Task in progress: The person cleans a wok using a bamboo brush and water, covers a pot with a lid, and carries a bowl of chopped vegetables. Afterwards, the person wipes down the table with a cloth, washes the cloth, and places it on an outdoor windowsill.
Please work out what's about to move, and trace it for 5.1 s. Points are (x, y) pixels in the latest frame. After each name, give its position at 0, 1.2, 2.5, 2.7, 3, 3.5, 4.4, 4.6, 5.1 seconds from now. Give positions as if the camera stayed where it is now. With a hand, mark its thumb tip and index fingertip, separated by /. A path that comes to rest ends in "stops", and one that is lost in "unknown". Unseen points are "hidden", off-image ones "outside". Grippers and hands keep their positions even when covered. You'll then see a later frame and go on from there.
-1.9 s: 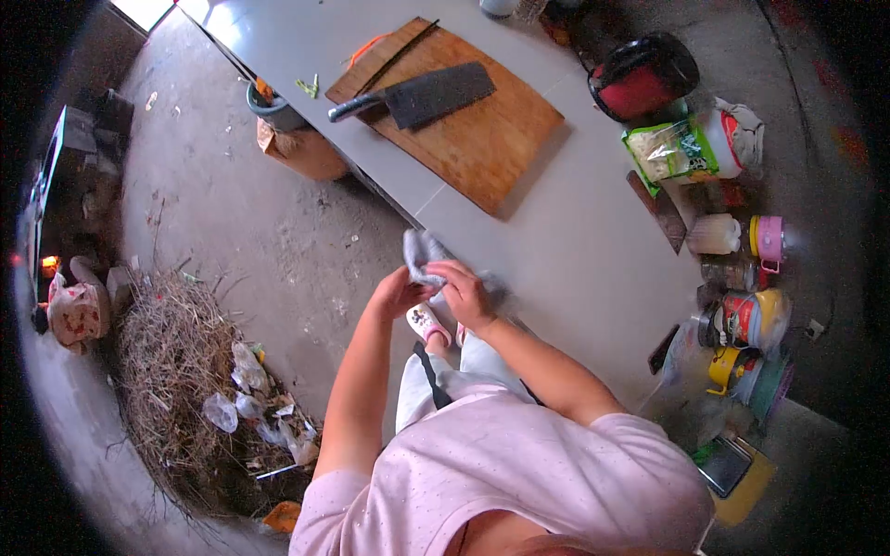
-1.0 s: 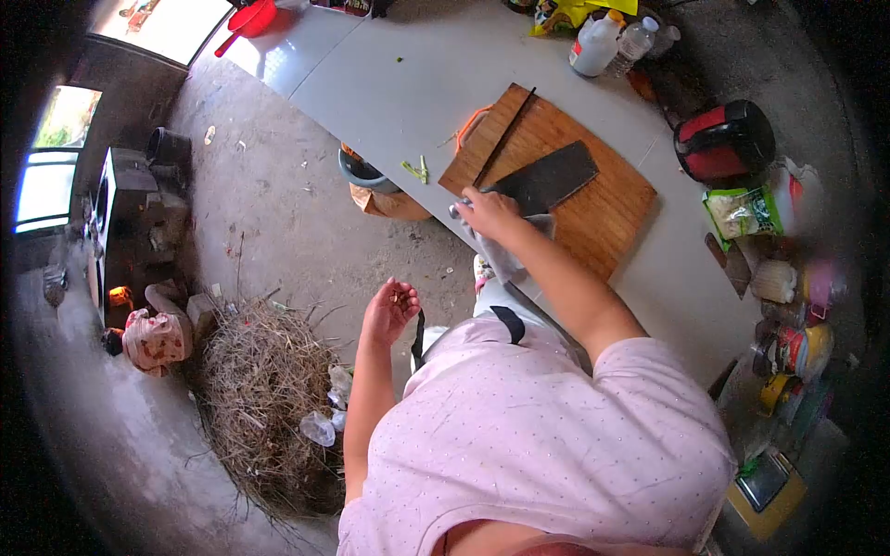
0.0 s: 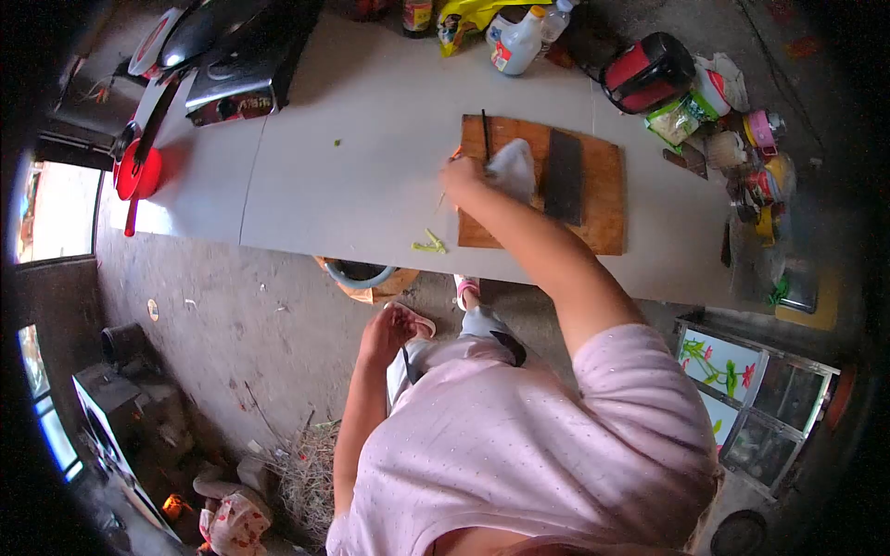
light grey cloth: (512, 170) (621, 119) (481, 146) (481, 146) (481, 146) (465, 149) (486, 178) (489, 103) (385, 274)
wooden cutting board: (542, 185) (617, 198) stops
green vegetable scraps: (430, 243) (430, 243) (430, 243) (430, 243) (430, 243) (430, 243) (417, 283) (404, 285) (383, 282)
left hand: (390, 306)/(402, 310) (454, 268)/(467, 274) (458, 262)/(471, 268) (455, 260)/(467, 264) (467, 198)/(489, 199) (441, 276)/(455, 279) (409, 264)/(422, 268) (390, 264)/(405, 268) (353, 269)/(365, 264)
right hand: (454, 183)/(452, 182) (630, 82)/(633, 82) (618, 101)/(620, 98) (607, 102)/(607, 102) (517, 165)/(519, 162) (480, 157)/(469, 129) (478, 163)/(484, 145) (480, 111)/(480, 95) (370, 282)/(350, 273)

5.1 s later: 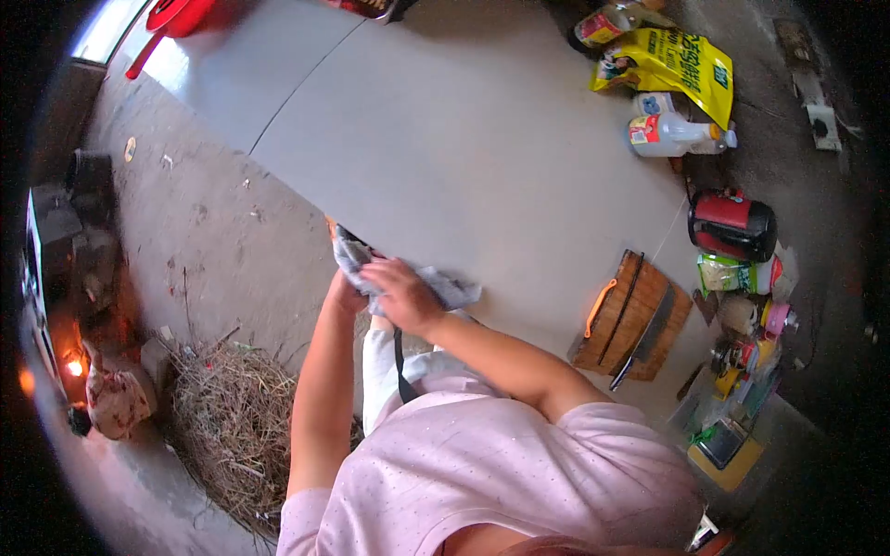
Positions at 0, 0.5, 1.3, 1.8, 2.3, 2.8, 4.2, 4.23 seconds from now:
light grey cloth: (396, 278) (419, 118) (331, 141) (541, 168) (564, 293) (450, 277) (583, 302) (587, 294)
green vegetable scraps: (381, 274) (355, 260) (302, 305) (355, 308) (397, 320) (337, 374) (358, 401) (352, 402)
left hand: (361, 250)/(378, 251) (347, 243)/(363, 245) (299, 288)/(308, 293) (343, 282)/(353, 293) (388, 286)/(399, 300) (325, 330)/(335, 344) (337, 364)/(351, 374) (333, 364)/(347, 374)
right hand: (384, 294)/(366, 272) (379, 118)/(365, 97) (283, 141)/(281, 123) (540, 163)/(560, 149) (575, 297)/(599, 291) (425, 295)/(427, 276) (621, 285)/(626, 284) (628, 280)/(632, 278)

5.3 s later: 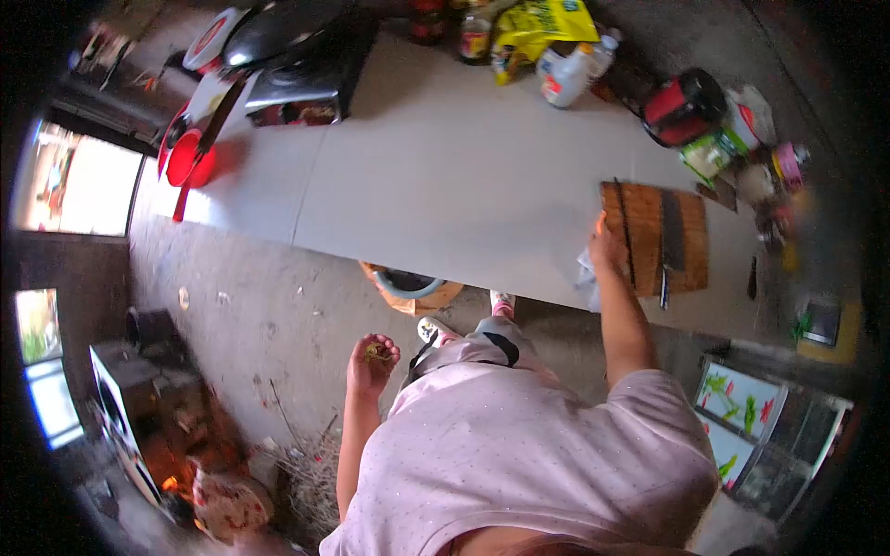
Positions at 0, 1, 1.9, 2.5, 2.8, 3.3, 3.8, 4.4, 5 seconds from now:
light grey cloth: (588, 278) (407, 232) (355, 149) (296, 192) (261, 206) (302, 215) (590, 242) (566, 241) (493, 278)
wooden cutting board: (654, 238) (522, 202) (500, 192) stops
green vegetable scraps: (377, 354) (319, 414) (304, 329) (231, 305) (212, 288) (256, 249) (344, 233) (358, 286) (275, 359)
left hand: (365, 337)/(378, 341) (307, 402)/(314, 403) (294, 318)/(301, 319) (227, 292)/(232, 296) (210, 275)/(214, 280) (254, 235)/(258, 241) (341, 213)/(347, 223) (350, 264)/(358, 274) (269, 344)/(279, 348)
right hand: (590, 235)/(601, 228) (395, 200)/(412, 181) (357, 166)/(352, 153) (287, 198)/(289, 191) (266, 184)/(271, 170) (309, 232)/(302, 221) (610, 224)/(621, 215) (564, 218)/(580, 210) (494, 260)/(512, 242)

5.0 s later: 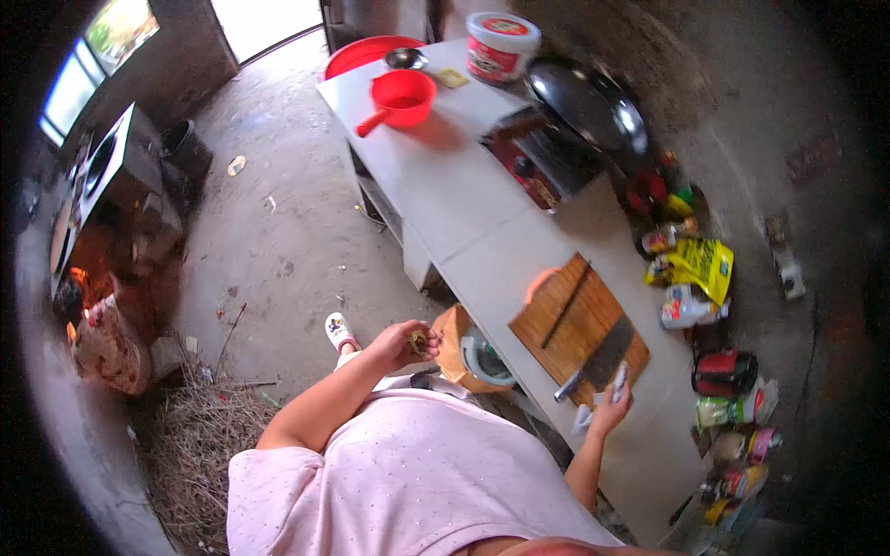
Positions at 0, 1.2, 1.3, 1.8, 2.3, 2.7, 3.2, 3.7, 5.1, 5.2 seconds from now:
light grey cloth: (601, 398) (200, 90) (190, 80) (169, 69) (163, 67) (175, 50) (199, 47) (213, 11) outside outside
green vegetable scraps: (419, 342) (153, 138) (147, 130) (134, 109) hidden hidden hidden hidden hidden hidden
left hand: (424, 325)/(433, 337) (150, 137)/(154, 130) (144, 131)/(148, 124) (129, 112)/(135, 105) (132, 99)/(134, 103) (150, 72)/(148, 68) (177, 60)/(183, 55) (202, 21)/(212, 14) outside outside
right hand: (613, 388)/(627, 385) (198, 85)/(204, 82) (189, 78)/(193, 74) (169, 68)/(173, 65) (162, 65)/(167, 62) (173, 51)/(179, 48) (204, 39)/(208, 43) (221, 4)/(221, 3) outside outside

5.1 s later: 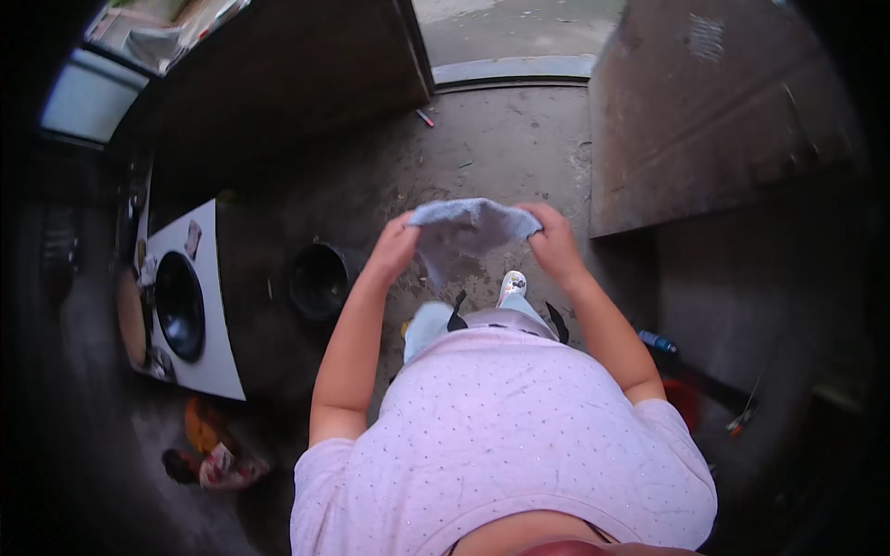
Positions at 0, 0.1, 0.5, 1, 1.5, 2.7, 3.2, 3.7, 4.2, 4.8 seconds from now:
light grey cloth: (470, 228) (462, 188) (368, 99) (239, 63) (203, 54) (163, 5) hidden hidden hidden hidden
left hand: (419, 223)/(430, 218) (407, 192)/(424, 176) (337, 104)/(344, 96) (222, 67)/(238, 55) (174, 65)/(185, 66) (150, 34)/(152, 30) (159, 50)/(163, 46) (159, 55)/(163, 52) (162, 49)/(167, 46) (168, 43)/(173, 42)
right hand: (529, 226)/(522, 210) (521, 186)/(512, 176) (393, 65)/(389, 78) (267, 43)/(276, 57) (229, 34)/(229, 40) outside outside outside outside outside

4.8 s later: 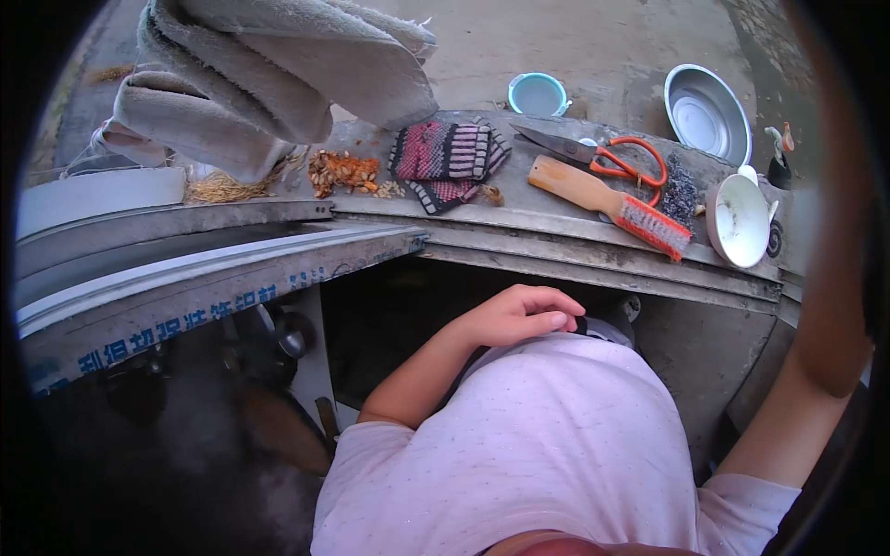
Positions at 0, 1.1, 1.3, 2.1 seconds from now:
left hand: (563, 319)/(580, 313) (803, 452)/(798, 449) (809, 422)/(805, 417) (848, 271)/(842, 270)

